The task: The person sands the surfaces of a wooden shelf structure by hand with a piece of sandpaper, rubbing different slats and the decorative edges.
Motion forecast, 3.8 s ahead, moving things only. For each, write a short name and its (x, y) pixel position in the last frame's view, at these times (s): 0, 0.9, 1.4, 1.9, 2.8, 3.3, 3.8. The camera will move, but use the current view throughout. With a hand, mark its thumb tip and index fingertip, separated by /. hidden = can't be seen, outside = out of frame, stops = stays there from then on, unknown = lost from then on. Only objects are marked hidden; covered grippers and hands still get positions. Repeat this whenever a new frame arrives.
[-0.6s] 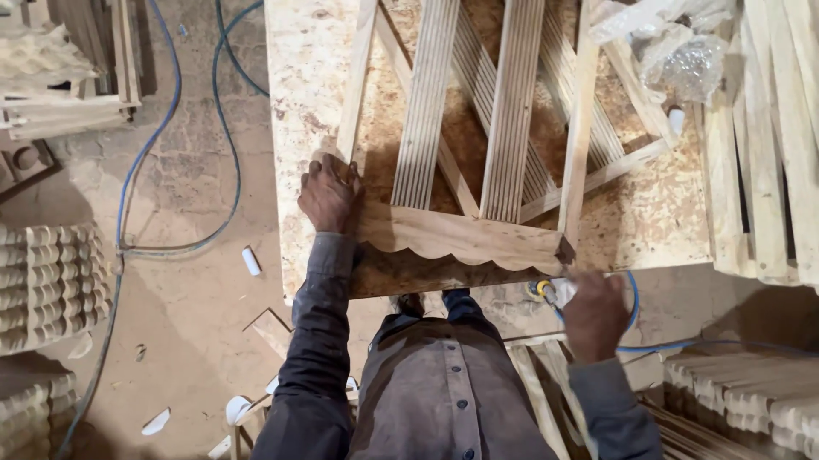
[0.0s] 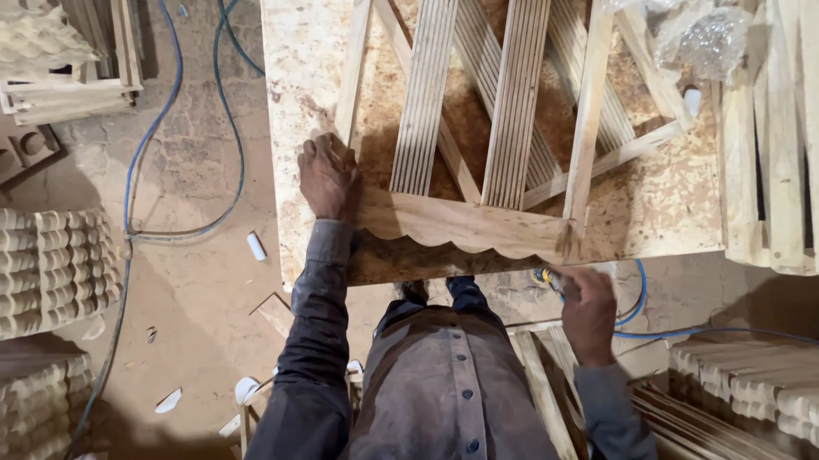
small piece of sandpaper: (561, 273) (524, 231) (558, 219) (517, 219) (440, 219) (449, 205) (381, 207)
left hand: (353, 158)/(334, 145) (374, 178)/(351, 165) (370, 168)/(362, 155) (370, 165)/(364, 150) (375, 163)/(366, 147) (374, 160)/(366, 144) (378, 159)/(381, 148)
right hand: (563, 275)/(556, 264) (538, 223)/(523, 214) (559, 219)/(558, 219) (527, 214)/(521, 207) (455, 224)/(437, 210) (447, 207)/(433, 198) (391, 210)/(380, 202)

